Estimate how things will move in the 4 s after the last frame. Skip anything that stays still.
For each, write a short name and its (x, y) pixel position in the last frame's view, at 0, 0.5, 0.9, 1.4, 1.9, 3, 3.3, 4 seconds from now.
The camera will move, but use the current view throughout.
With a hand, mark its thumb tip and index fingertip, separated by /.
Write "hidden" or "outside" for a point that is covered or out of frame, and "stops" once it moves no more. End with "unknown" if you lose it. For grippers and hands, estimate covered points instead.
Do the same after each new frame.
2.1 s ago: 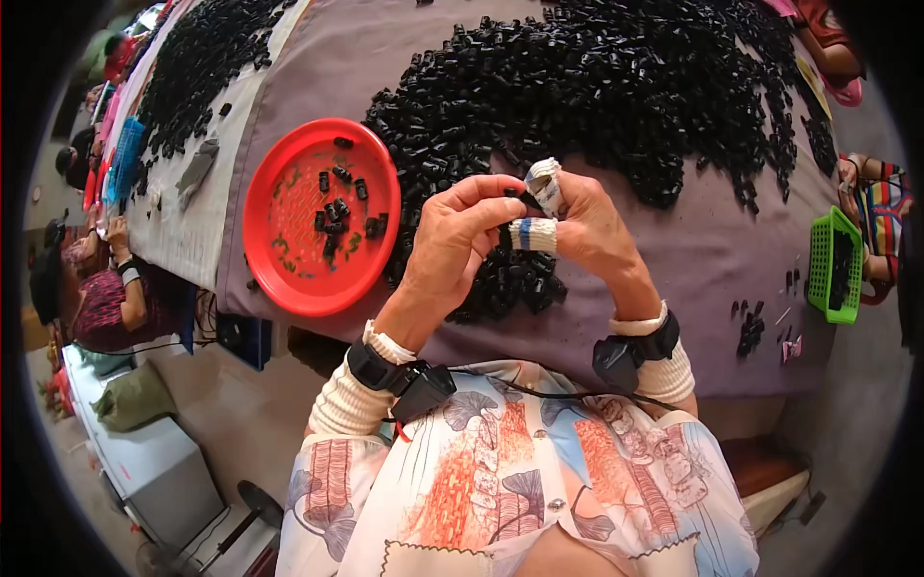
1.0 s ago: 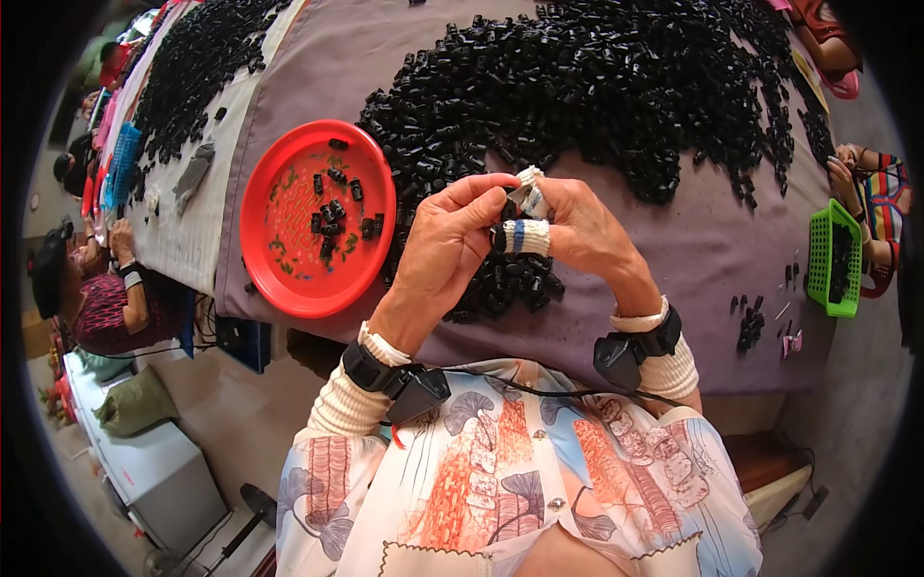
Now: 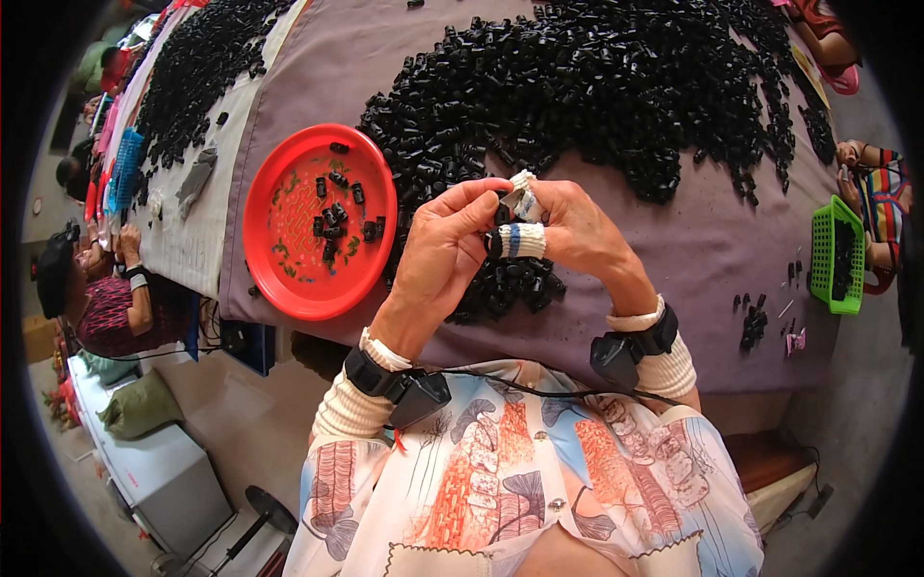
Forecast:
small metal trimming blade: (511, 199) (563, 169) (581, 170) (559, 180) (511, 183) (521, 196) stops
small black plastic part: (502, 215) (335, 194) hidden hidden hidden hidden hidden hidden
small black plastic part: hidden hidden (498, 196) (503, 178) (493, 190) (512, 210) stops
left hand: (488, 192)/(507, 182) (326, 193)/(328, 180) (500, 206)/(499, 184) (489, 175)/(500, 165) (470, 182)/(493, 160) (500, 187)/(517, 177) (506, 189)/(523, 179) (498, 187)/(519, 181)
right hand: (496, 239)/(523, 228) (558, 184)/(567, 198) (576, 188)/(587, 201) (547, 207)/(550, 199) (505, 220)/(510, 200) (507, 232)/(522, 223) (509, 238)/(529, 234) (507, 243)/(533, 232)

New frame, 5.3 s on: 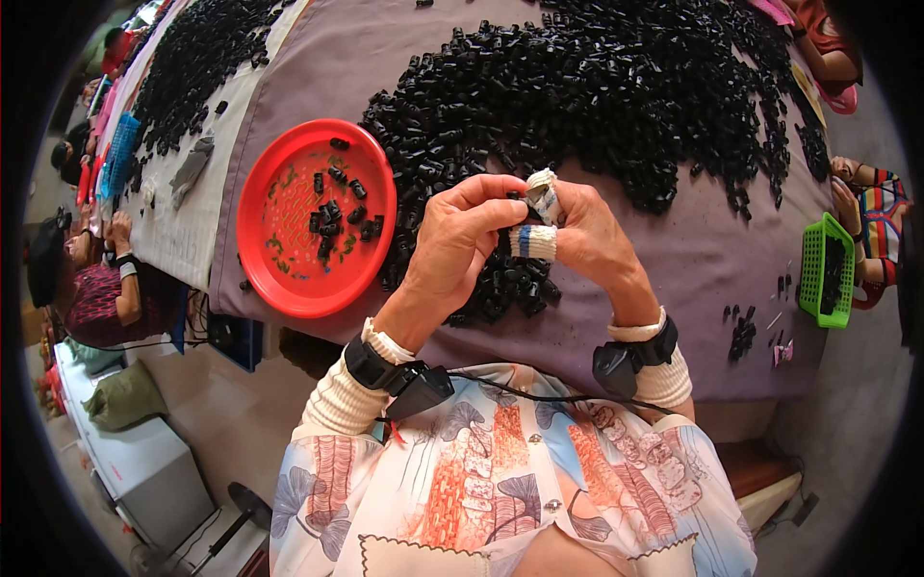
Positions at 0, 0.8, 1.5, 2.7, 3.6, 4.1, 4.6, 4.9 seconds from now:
small metal trimming blade: (531, 199) (521, 199) (517, 206) (585, 187) (513, 124) (538, 123) (522, 125) (519, 144)
small black plastic part: hidden hidden hidden hidden (481, 139) (509, 139) (494, 144) (495, 146)
left hand: (516, 201)/(526, 187) (496, 188)/(516, 182) (482, 183)/(504, 178) (530, 209)/(527, 202) (449, 120)/(485, 107) (475, 122)/(499, 110) (473, 136)/(500, 127) (462, 129)/(494, 123)
right hand: (516, 240)/(525, 225) (504, 241)/(517, 223) (503, 246)/(524, 238) (582, 207)/(585, 211) (494, 168)/(506, 143) (508, 168)/(516, 114) (503, 157)/(516, 144) (504, 182)/(520, 166)

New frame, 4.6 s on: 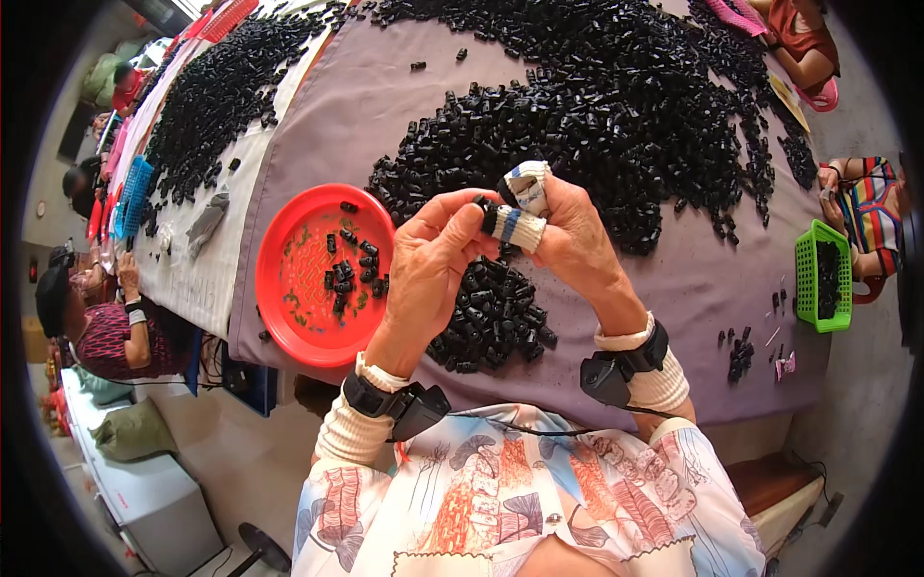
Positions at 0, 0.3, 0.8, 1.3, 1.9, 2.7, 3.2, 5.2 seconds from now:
small metal trimming blade: (508, 192) (507, 210) (511, 214) (517, 213) (518, 215) (511, 220) (516, 224) (522, 231)
small black plastic part: (485, 211) (486, 213) (486, 225) (491, 219) (497, 219) (500, 233) (507, 237) (513, 244)
left hand: (466, 206)/(490, 195) (457, 200)/(484, 192) (460, 210)/(491, 197) (467, 208)/(487, 195) (475, 207)/(490, 195) (487, 213)/(502, 200) (494, 213)/(515, 210) (499, 225)/(517, 218)
right hand: (494, 222)/(504, 208) (495, 245)/(509, 228) (491, 258)/(505, 242) (496, 253)/(510, 238) (507, 244)/(510, 231) (498, 261)/(520, 252) (499, 262)/(518, 257) (501, 270)/(523, 257)

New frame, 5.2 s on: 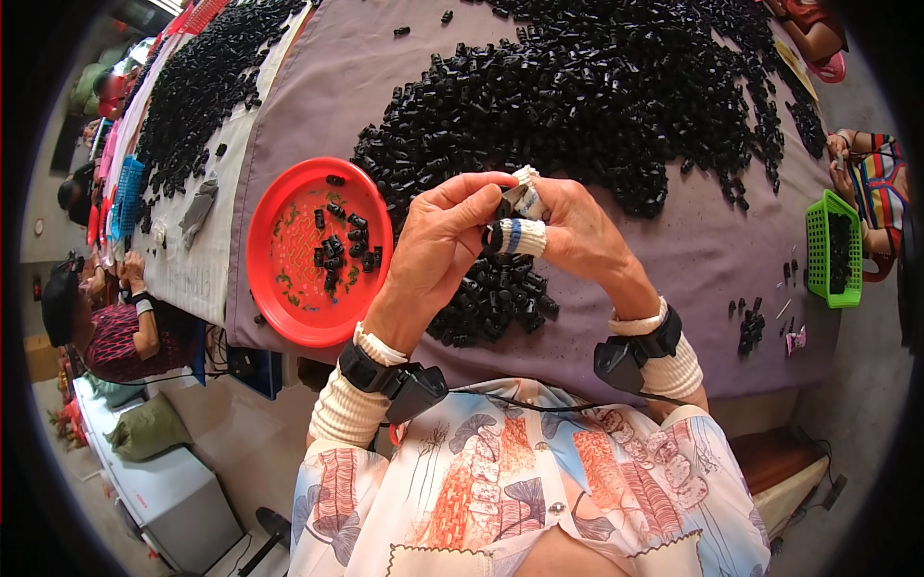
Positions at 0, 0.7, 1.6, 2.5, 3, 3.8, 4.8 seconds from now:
small metal trimming blade: (514, 193) (516, 186) (507, 194) (524, 190) (556, 188) (572, 168) (574, 184)
small black plastic part: (504, 208) (494, 197) (497, 208) (417, 204) hidden hidden hidden
left hand: (487, 188)/(507, 180) (471, 181)/(499, 168) (480, 186)/(505, 177) (392, 188)/(409, 174) (451, 218)/(450, 194) (505, 151)/(485, 104) (517, 221)/(522, 207)
right hand: (492, 237)/(517, 222) (493, 231)/(514, 218) (495, 238)/(516, 219) (512, 217)/(530, 218) (551, 213)/(545, 210) (574, 185)/(571, 188) (574, 213)/(572, 214)

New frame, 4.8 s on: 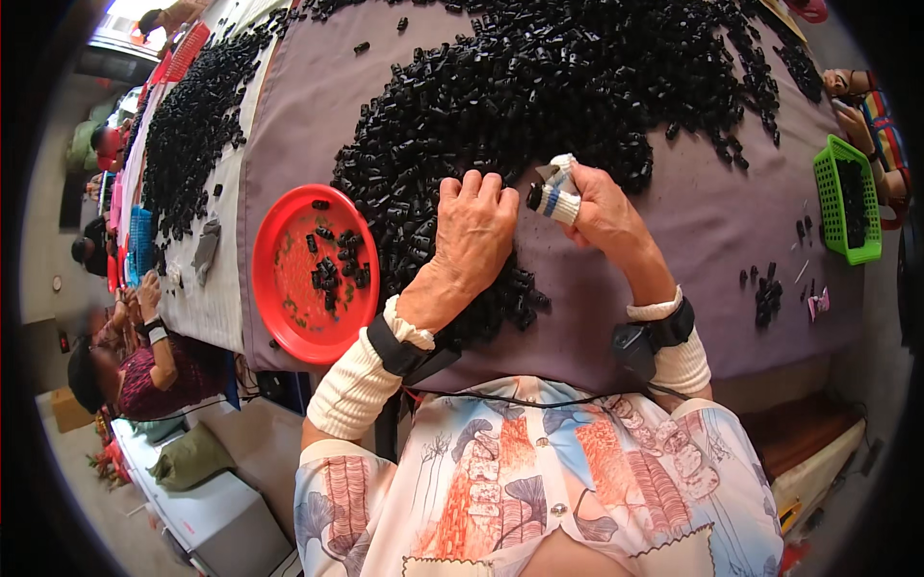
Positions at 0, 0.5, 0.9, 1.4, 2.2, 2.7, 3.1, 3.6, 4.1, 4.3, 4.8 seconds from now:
small metal trimming blade: (546, 172) (523, 148) (502, 178) (468, 200) (470, 198) (467, 205) (470, 208) (478, 210) (487, 209) (483, 210) (481, 218)
small black plastic part: hidden (502, 188) (449, 210) (456, 219) (451, 212) (457, 221) (461, 224) (469, 224) (470, 225) stops
left hand: (498, 218)/(500, 203) (501, 240)/(511, 216) (428, 201)/(450, 186) (427, 204)/(451, 193) (427, 211)/(446, 182) (436, 217)/(455, 191) (443, 215)/(460, 193) (455, 214)/(467, 194) (451, 219)/(471, 199) stops
right hand: (550, 203)/(549, 203) (511, 185)/(523, 168) (489, 225)/(497, 203) (457, 256)/(472, 230) (457, 249)/(471, 223) (460, 251)/(489, 232) (463, 253)/(490, 231) (466, 253)/(495, 239) (473, 254)/(504, 243) (472, 263)/(508, 245) (473, 264)/(505, 247)

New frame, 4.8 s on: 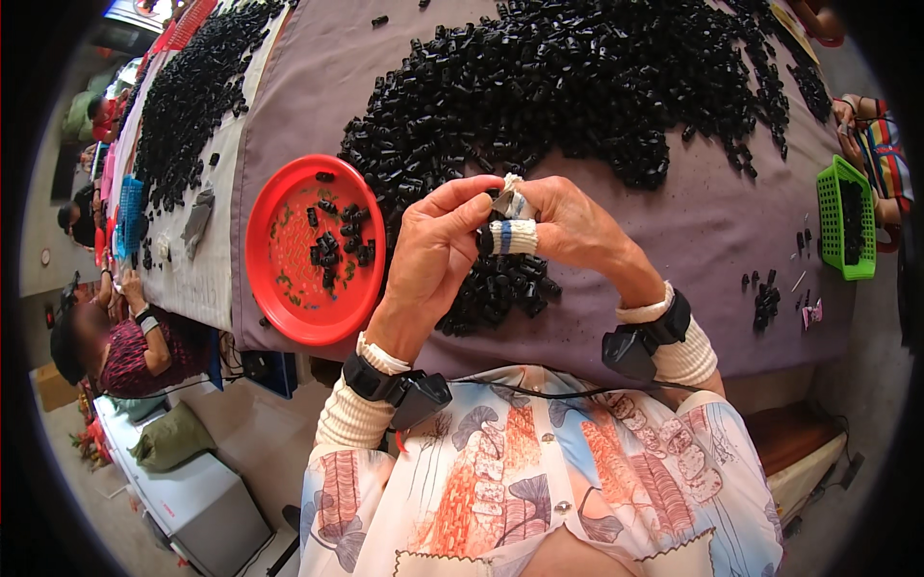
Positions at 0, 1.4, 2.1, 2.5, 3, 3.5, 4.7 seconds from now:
small metal trimming blade: (502, 199) hidden (539, 167) (556, 154) (552, 168) (489, 188) (494, 203)
small black plastic part: (494, 212) (490, 214) (360, 212) hidden hidden hidden hidden
small black plastic part: hidden hidden hidden hidden hidden (455, 197) (485, 219)
left hand: (481, 197)/(496, 181) (472, 195)/(494, 181) (350, 205)/(352, 189) (441, 189)/(436, 180) (482, 164)/(468, 159) (429, 191)/(454, 170) (468, 201)/(490, 187)

